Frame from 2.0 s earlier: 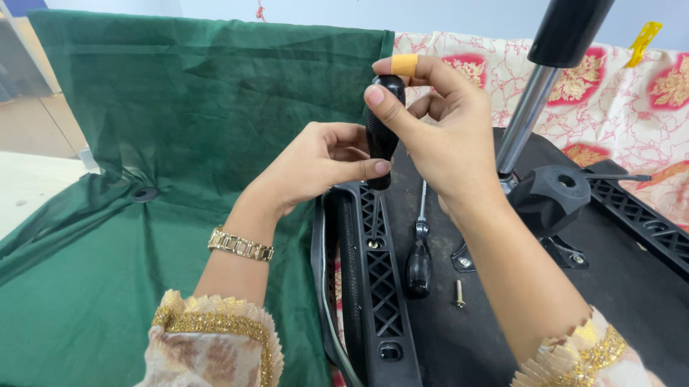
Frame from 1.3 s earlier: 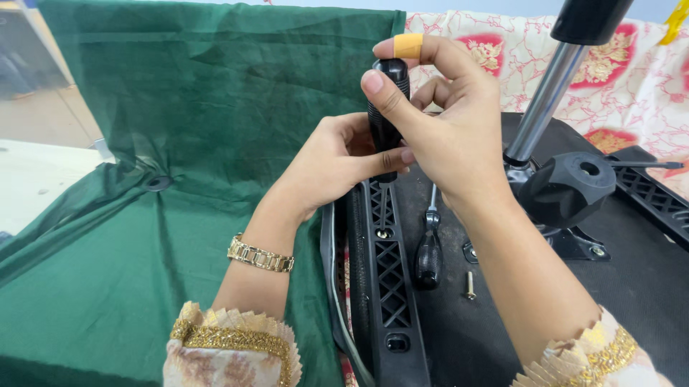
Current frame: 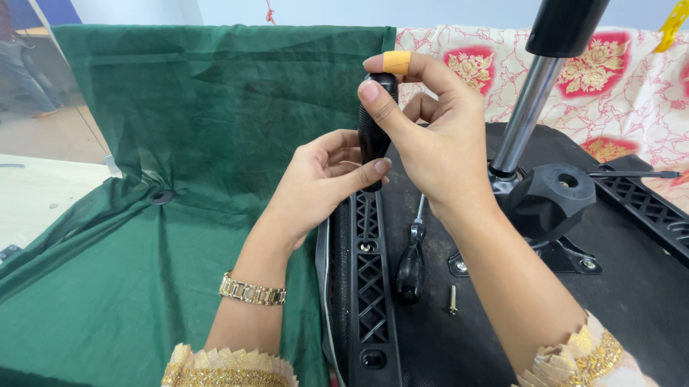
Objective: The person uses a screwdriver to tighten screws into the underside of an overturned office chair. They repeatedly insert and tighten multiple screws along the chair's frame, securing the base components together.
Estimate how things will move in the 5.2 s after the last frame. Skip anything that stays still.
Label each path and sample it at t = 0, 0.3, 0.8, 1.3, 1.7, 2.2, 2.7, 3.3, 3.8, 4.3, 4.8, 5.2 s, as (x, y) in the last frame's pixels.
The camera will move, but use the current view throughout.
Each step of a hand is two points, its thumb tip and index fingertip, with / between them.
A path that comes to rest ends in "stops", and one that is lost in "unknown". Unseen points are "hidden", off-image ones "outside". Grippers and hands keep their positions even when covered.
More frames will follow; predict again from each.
black-handled Phillips screwdriver: (375, 140) (371, 143) (377, 141) (376, 125) (364, 127) (331, 135) (367, 126) (353, 135) (357, 126) (373, 136) (359, 126) (380, 128)
left hand: (385, 166)/(380, 143) (385, 165)/(386, 150) (391, 167)/(390, 147) (385, 163)/(387, 144) (386, 147)/(365, 137) (375, 137)/(361, 139) (372, 133)/(385, 121) (388, 141)/(385, 131) (363, 124)/(376, 129) (400, 148)/(381, 137) (393, 141)/(387, 144) (390, 159)/(388, 126)
right hand: (369, 89)/(373, 62) (368, 90)/(367, 69) (364, 88)/(375, 56) (369, 126)/(418, 72) (356, 170)/(384, 130) (343, 182)/(374, 131) (369, 166)/(412, 117) (383, 195)/(382, 137) (384, 180)/(378, 143) (424, 150)/(376, 147) (359, 144)/(390, 100) (381, 115)/(409, 69)

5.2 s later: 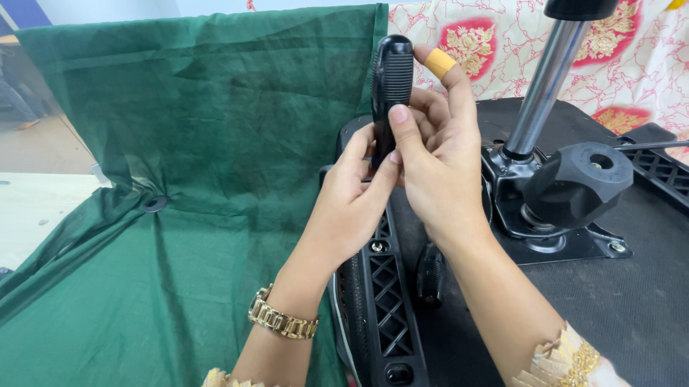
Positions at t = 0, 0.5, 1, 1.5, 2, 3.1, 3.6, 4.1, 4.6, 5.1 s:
black-handled Phillips screwdriver: (388, 124) (384, 134) (384, 128) (386, 136) (397, 136) (393, 140) (389, 148) (389, 152) (379, 147) (372, 137)
left hand: (401, 158)/(396, 120) (400, 173)/(395, 155) (395, 156)/(400, 137) (401, 166)/(399, 137) (407, 162)/(404, 136) (404, 166)/(399, 145) (405, 175)/(397, 150) (408, 178)/(385, 148) (402, 166)/(386, 138) (403, 170)/(387, 152)
right hand: (390, 109)/(419, 50) (377, 86)/(400, 29) (379, 66)/(389, 24) (382, 65)/(392, 38) (395, 67)/(404, 37) (368, 67)/(391, 36) (379, 70)/(392, 52) (391, 79)/(387, 52) (371, 69)/(375, 41) (343, 81)/(359, 42)

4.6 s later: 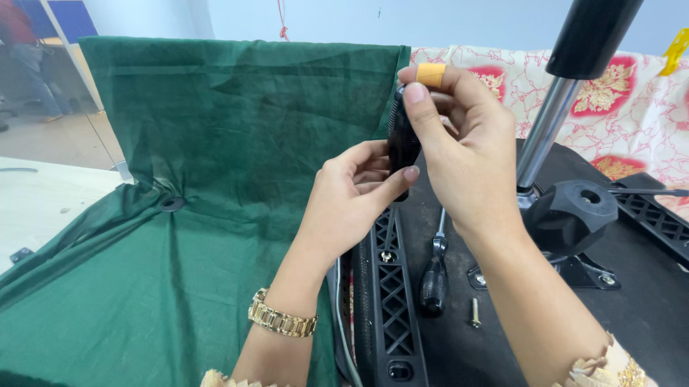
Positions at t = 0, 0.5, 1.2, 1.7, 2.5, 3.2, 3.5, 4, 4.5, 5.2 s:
black-handled Phillips screwdriver: (403, 153) (397, 145) (410, 146) (408, 146) (398, 151) (388, 154) (385, 149) (398, 154) (406, 156) (387, 152)
left hand: (420, 170)/(406, 148) (418, 176)/(405, 161) (421, 179)/(424, 153) (415, 178)/(423, 162) (416, 178)/(405, 160) (412, 173)/(394, 150) (418, 162)/(403, 147) (425, 168)/(408, 144) (427, 171)/(403, 173) (412, 160)/(398, 130)
right hand: (406, 89)/(410, 68) (382, 96)/(396, 67) (429, 78)/(418, 66) (421, 82)/(424, 64) (411, 100)/(409, 80) (391, 105)/(402, 72) (367, 85)/(390, 69) (387, 109)/(390, 81) (410, 123)/(408, 94) (379, 116)/(366, 85)

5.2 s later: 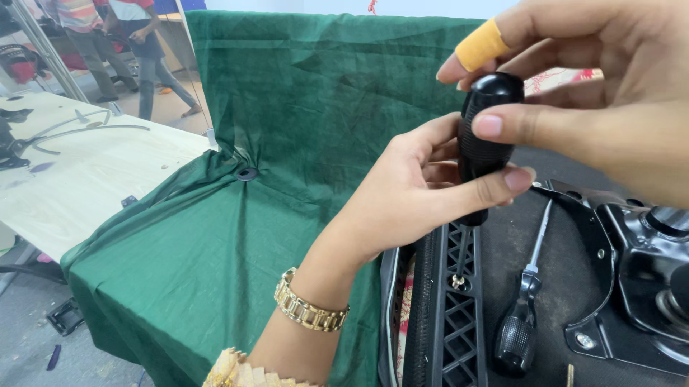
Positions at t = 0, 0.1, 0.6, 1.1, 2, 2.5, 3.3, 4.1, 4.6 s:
black-handled Phillips screwdriver: (482, 167) (478, 166) (488, 159) (483, 162) (469, 161) (465, 155) (514, 163) (479, 152) (483, 150)
left hand: (520, 184)/(501, 136) (514, 181)/(498, 136) (523, 165)/(507, 125) (551, 177)/(532, 165) (501, 178)/(506, 163) (502, 181)/(502, 173) (529, 204)/(507, 180) (539, 177)/(509, 166) (508, 178)/(496, 156)
right hand: (479, 116)/(466, 72) (484, 118)/(458, 75) (502, 98)/(494, 62) (487, 101)/(479, 76) (457, 97)/(443, 58) (459, 91)/(454, 69) (466, 91)/(512, 68) (481, 89)/(476, 60) (488, 82)/(485, 58)

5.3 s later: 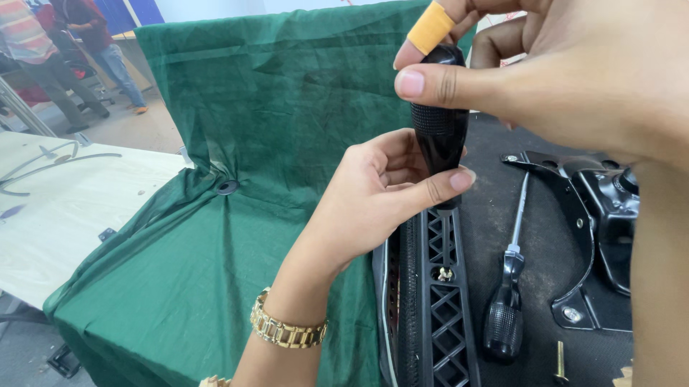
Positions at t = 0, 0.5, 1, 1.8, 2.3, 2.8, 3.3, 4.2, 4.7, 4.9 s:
black-handled Phillips screwdriver: (441, 148) (441, 144) (440, 156) outside outside outside (511, 113) (474, 95) (465, 96) (458, 97)
brass-colored screw: (445, 274) (445, 274) (445, 274) (440, 260) (605, 251) (579, 279) stops
left hand: (466, 180)/(456, 164) (473, 185)/(467, 171) (476, 197)/(474, 189) (449, 275)/(441, 258) (614, 255)/(602, 243) (485, 214)/(488, 195) (438, 199)/(428, 226) (433, 190)/(418, 218) (456, 152)/(451, 145) (450, 153)/(448, 146)
right hand: (423, 84)/(423, 66) (426, 76)/(420, 53) (418, 93)/(420, 66) outside unknown

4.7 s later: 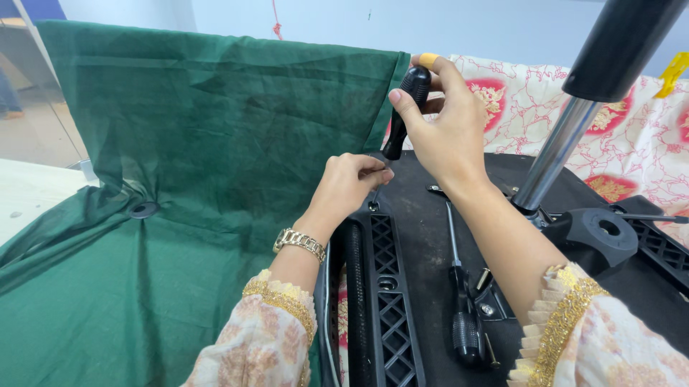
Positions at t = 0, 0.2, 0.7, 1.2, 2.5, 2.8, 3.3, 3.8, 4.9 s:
black-handled Phillips screwdriver: (399, 129) (394, 130) (395, 125) (421, 206) (427, 230) stops
long black-handled flathead screwdriver: (460, 290) (460, 290) (460, 290) (460, 299) (462, 109) (417, 117) (418, 106) (407, 99) (393, 101)
left hand: (390, 175)/(386, 169) (386, 176)/(383, 170) (390, 169)/(382, 166) (433, 231)/(418, 232) (373, 191)/(379, 180) (376, 198)/(376, 186) (376, 192)/(378, 185) (377, 190)/(376, 185) (375, 185)/(375, 183)
right hand: (393, 94)/(414, 63) (385, 87)/(403, 61) (401, 80)/(405, 50) (490, 314)/(451, 291) (456, 87)/(495, 57) (411, 105)/(445, 66) (397, 60)/(443, 2) (409, 65)/(411, 22) outside/(391, 25)

